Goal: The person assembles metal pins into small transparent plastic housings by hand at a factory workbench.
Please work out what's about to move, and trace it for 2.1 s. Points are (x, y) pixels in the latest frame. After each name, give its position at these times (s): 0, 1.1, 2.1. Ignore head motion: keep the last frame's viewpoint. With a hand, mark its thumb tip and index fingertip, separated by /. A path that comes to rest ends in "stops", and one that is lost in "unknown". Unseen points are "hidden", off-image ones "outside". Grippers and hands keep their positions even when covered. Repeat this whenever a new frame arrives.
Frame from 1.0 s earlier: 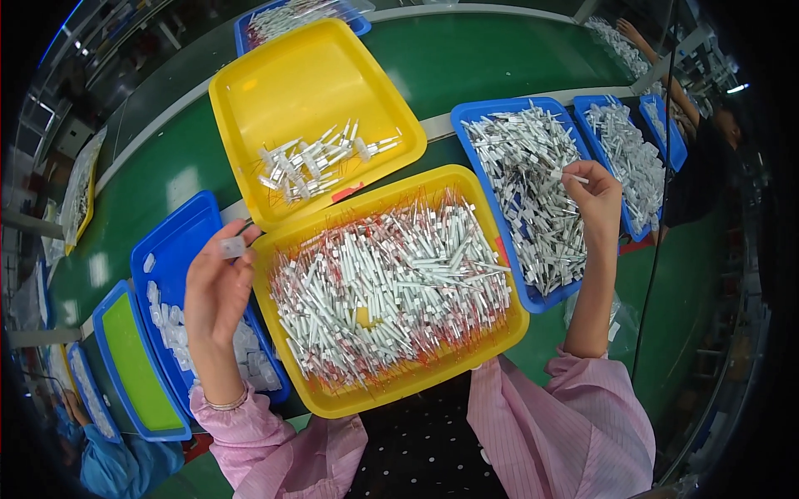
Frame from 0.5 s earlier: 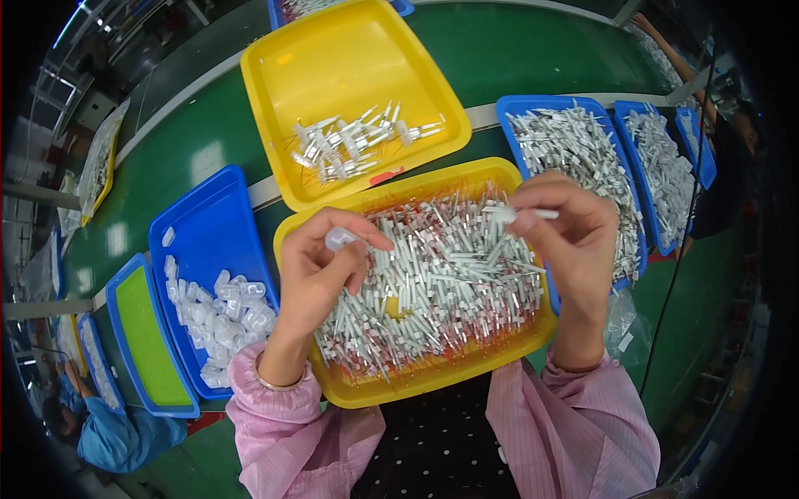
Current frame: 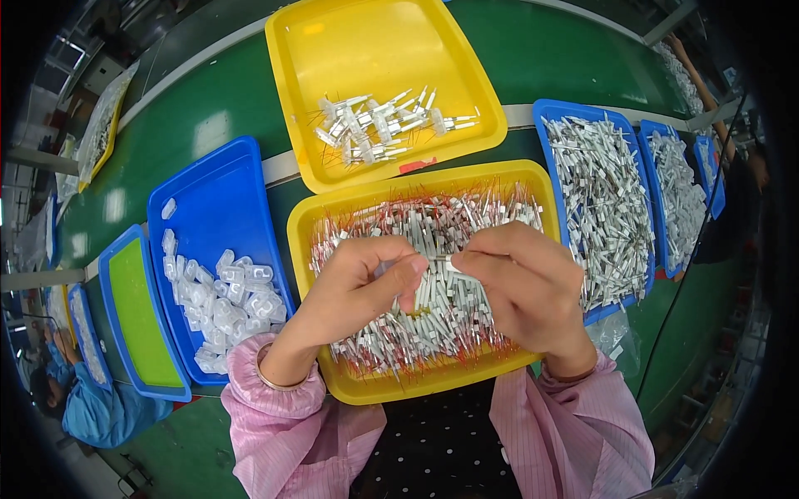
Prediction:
white ceramic pin with metal leads: (454, 263) (493, 256) (482, 282)
left hand: (417, 264)/(416, 287) (391, 261)/(412, 201) (397, 273)/(413, 222)
right hand: (484, 267)/(468, 256) (500, 265)/(507, 248) (491, 299)/(514, 282)

